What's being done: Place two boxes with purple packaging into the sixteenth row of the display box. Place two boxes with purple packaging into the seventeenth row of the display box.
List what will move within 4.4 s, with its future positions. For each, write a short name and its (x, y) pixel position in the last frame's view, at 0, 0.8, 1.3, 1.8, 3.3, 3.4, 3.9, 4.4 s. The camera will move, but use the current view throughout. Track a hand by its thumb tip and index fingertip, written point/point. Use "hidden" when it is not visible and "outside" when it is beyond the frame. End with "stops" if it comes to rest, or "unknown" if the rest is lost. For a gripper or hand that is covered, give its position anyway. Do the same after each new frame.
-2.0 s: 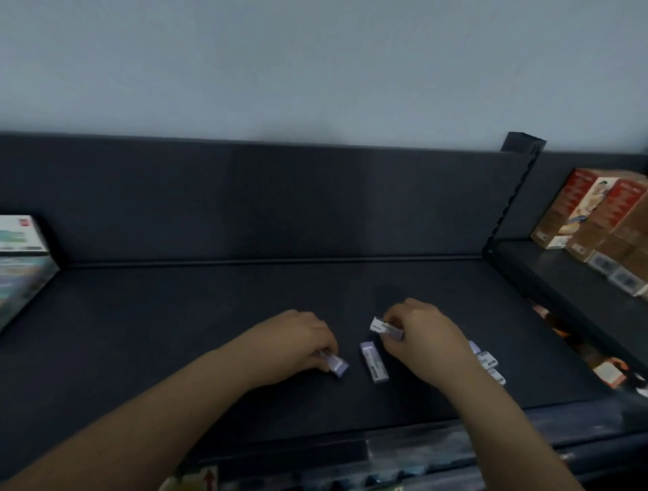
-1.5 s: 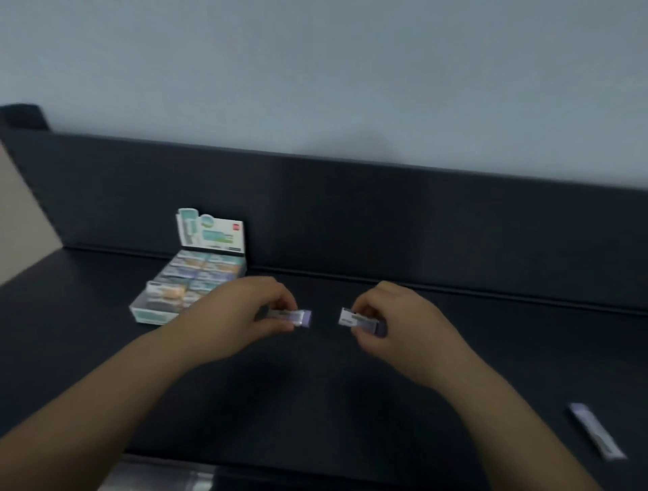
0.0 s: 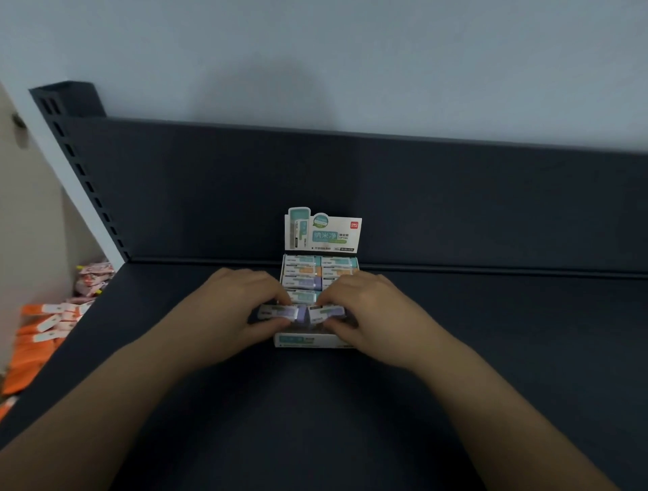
small purple eraser box: (279, 313) (306, 326) (309, 329) (313, 329) (322, 330) (322, 330) (319, 329) (325, 317)
small purple eraser box: (327, 314) (335, 326) (334, 328) (332, 329) (388, 332) hidden hidden hidden
left hand: (291, 324)/(291, 307) (302, 323)/(317, 313) (305, 335)/(327, 318) (314, 334)/(321, 327) (314, 327)/(314, 323) (314, 327)/(315, 322) (314, 328)/(316, 322) (319, 324)/(325, 312)
right hand: (323, 319)/(315, 304) (340, 330)/(330, 305) (340, 338)/(328, 329) (343, 340)/(327, 328) (372, 314)/(371, 308) (343, 319)/(340, 315) (327, 319)/(326, 314) (338, 320)/(334, 312)

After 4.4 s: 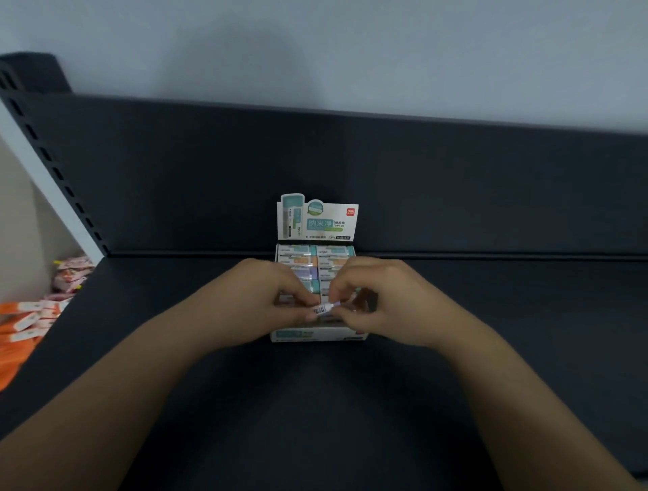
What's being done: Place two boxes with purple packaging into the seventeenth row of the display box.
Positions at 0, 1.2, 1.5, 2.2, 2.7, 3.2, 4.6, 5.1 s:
small purple eraser box: (324, 309) (306, 317) (302, 320) hidden hidden hidden hidden hidden
small purple eraser box: hidden hidden hidden (396, 320) (335, 302) (340, 312) hidden hidden
left hand: (318, 317)/(323, 304) (302, 321)/(297, 300) (295, 320)/(291, 294) (319, 292)/(316, 288) (315, 297)/(318, 295) (327, 323)/(329, 316) (357, 318)/(341, 306) (594, 328)/(587, 284)
right hand: (338, 311)/(333, 303) (325, 317)/(303, 321) (329, 324)/(311, 321) (407, 325)/(388, 310) (337, 319)/(336, 302) (341, 318)/(337, 294) (394, 314)/(376, 288) (615, 333)/(592, 293)

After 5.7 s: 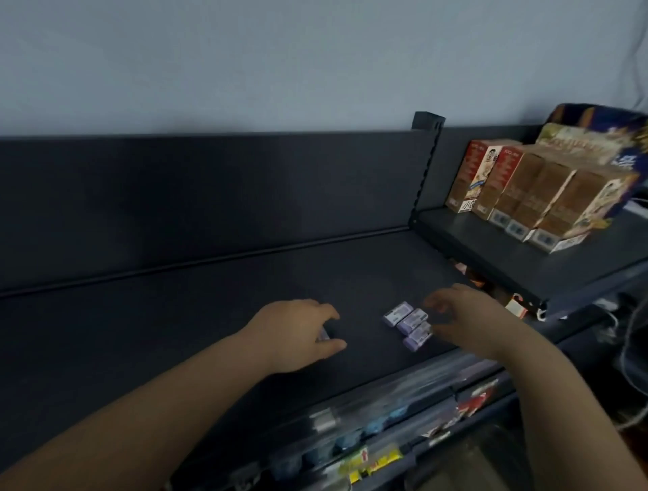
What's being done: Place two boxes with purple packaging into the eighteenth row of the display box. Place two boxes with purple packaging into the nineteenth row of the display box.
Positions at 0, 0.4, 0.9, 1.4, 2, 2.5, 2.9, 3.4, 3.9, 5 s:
small purple eraser box: (324, 333) (325, 322) (281, 318) (34, 328) outside outside outside outside hidden hidden
small purple eraser box: (418, 337) (419, 325) (420, 302) (105, 313) outside outside outside outside hidden hidden
small purple eraser box: (412, 322) (412, 322) (412, 322) (412, 322) hidden hidden hidden hidden hidden (403, 307)
left hand: (347, 342)/(341, 317) (324, 333)/(333, 306) (284, 325)/(285, 313) (35, 338)/(52, 317) outside outside outside outside outside (396, 313)/(386, 297)
right hand: (429, 329)/(421, 305) (411, 337)/(409, 306) (424, 311)/(424, 294) (113, 330)/(89, 304) outside outside outside outside outside (396, 313)/(407, 312)

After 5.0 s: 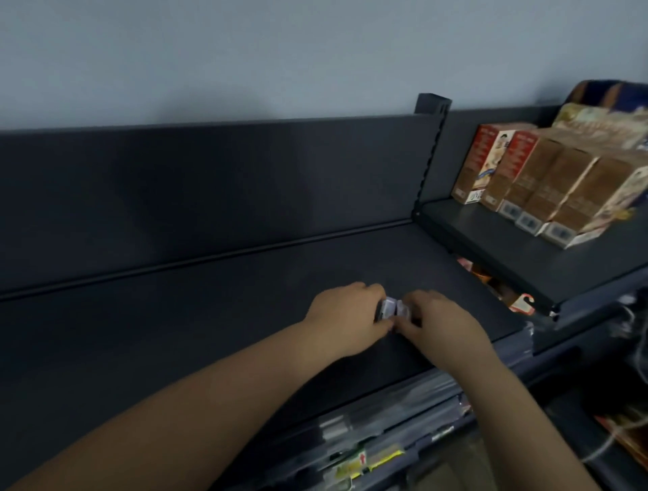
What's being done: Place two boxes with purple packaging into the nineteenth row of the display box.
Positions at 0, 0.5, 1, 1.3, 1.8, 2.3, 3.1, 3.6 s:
small purple eraser box: (387, 309) (380, 298) (121, 279) outside outside outside outside outside
small purple eraser box: (403, 311) (419, 314) (233, 293) outside outside outside outside outside
left hand: (394, 320)/(384, 301) (374, 306)/(369, 295) (150, 287)/(161, 276) outside outside outside outside outside
right hand: (394, 318)/(407, 316) (411, 318)/(407, 311) (263, 308)/(247, 290) (37, 333)/(18, 309) outside outside outside outside

